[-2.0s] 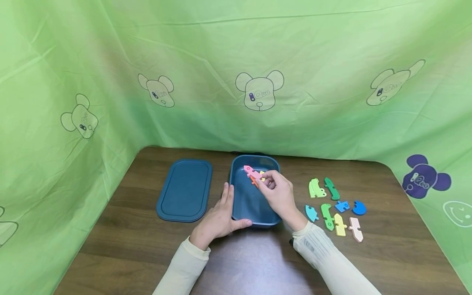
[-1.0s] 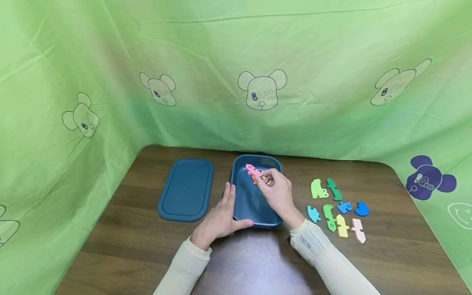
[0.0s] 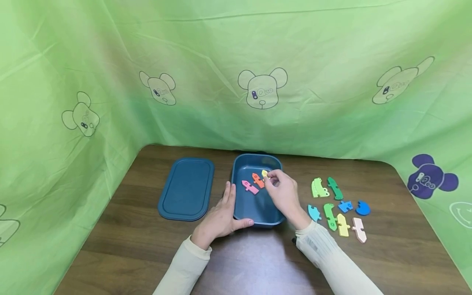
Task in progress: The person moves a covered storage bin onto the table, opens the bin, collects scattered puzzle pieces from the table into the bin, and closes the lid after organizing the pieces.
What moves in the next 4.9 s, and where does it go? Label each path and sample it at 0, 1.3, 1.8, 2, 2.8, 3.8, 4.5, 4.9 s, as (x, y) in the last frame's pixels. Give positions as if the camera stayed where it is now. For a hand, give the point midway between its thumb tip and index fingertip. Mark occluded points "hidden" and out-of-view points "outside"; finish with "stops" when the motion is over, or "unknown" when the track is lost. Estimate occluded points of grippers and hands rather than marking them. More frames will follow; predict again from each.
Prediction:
pale pink puzzle piece: (359, 229) (360, 229) (365, 229) (364, 228) (357, 215) (323, 180) (298, 167) (281, 162)
right hand: (279, 177) (373, 228) (383, 241) (382, 238) (376, 221) (342, 185) (316, 170) (301, 162)

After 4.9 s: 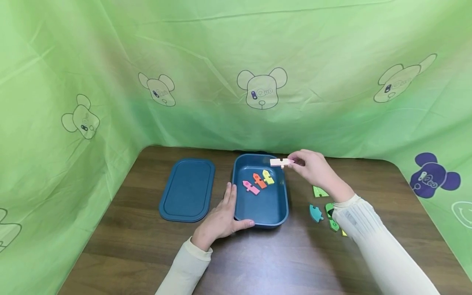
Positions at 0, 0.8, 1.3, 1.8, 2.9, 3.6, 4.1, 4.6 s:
pale pink puzzle piece: (282, 162) (258, 156) (251, 160) (246, 164) (262, 176) stops
right hand: (301, 162) (276, 155) (269, 157) (266, 155) (349, 181) (365, 206) (367, 212) (365, 211)

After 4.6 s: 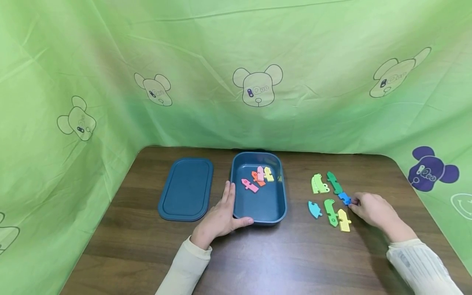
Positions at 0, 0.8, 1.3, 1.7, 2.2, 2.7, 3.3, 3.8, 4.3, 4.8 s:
small blue notched puzzle piece: (344, 198) (343, 198) (339, 189) (330, 185) (312, 177) (292, 177) (277, 179) (272, 182) stops
right hand: (364, 206) (367, 203) (362, 196) (353, 190) (334, 183) (315, 181) (299, 181) (294, 182) stops

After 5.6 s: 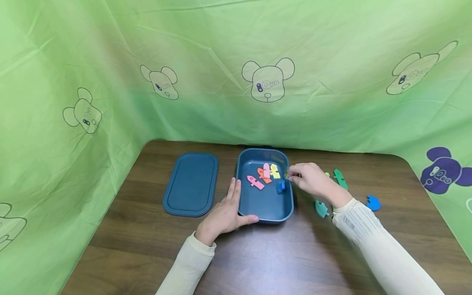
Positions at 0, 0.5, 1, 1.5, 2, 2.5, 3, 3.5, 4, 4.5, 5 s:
turquoise puzzle piece: (322, 209) (322, 209) (321, 209) (321, 209) (317, 206) (311, 199) (303, 196) (288, 195) (283, 197) (282, 194) (282, 190)
right hand: (302, 179) (316, 181) (336, 206) (340, 218) (339, 210) (332, 205) (323, 203) (309, 201) (304, 202) (302, 199) (302, 196)

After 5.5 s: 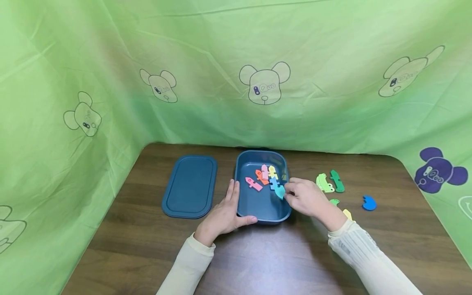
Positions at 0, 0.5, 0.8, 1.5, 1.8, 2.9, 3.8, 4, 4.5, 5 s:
turquoise puzzle piece: (280, 191) (267, 203) stops
long bright green puzzle piece: (335, 202) (335, 202) (335, 202) (335, 202) (339, 214) (334, 214) (313, 198) (307, 194) (290, 186) (277, 178)
right hand: (301, 196) (303, 197) (322, 198) (354, 214) (358, 216) (349, 215) (328, 201) (323, 197) (307, 189) (295, 182)

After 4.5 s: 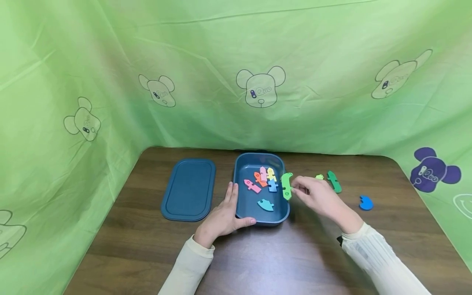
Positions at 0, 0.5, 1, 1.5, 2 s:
long bright green puzzle piece: (286, 186) (274, 178) (260, 168) (249, 159) (248, 158)
right hand: (305, 190) (292, 183) (278, 173) (269, 162) (267, 161)

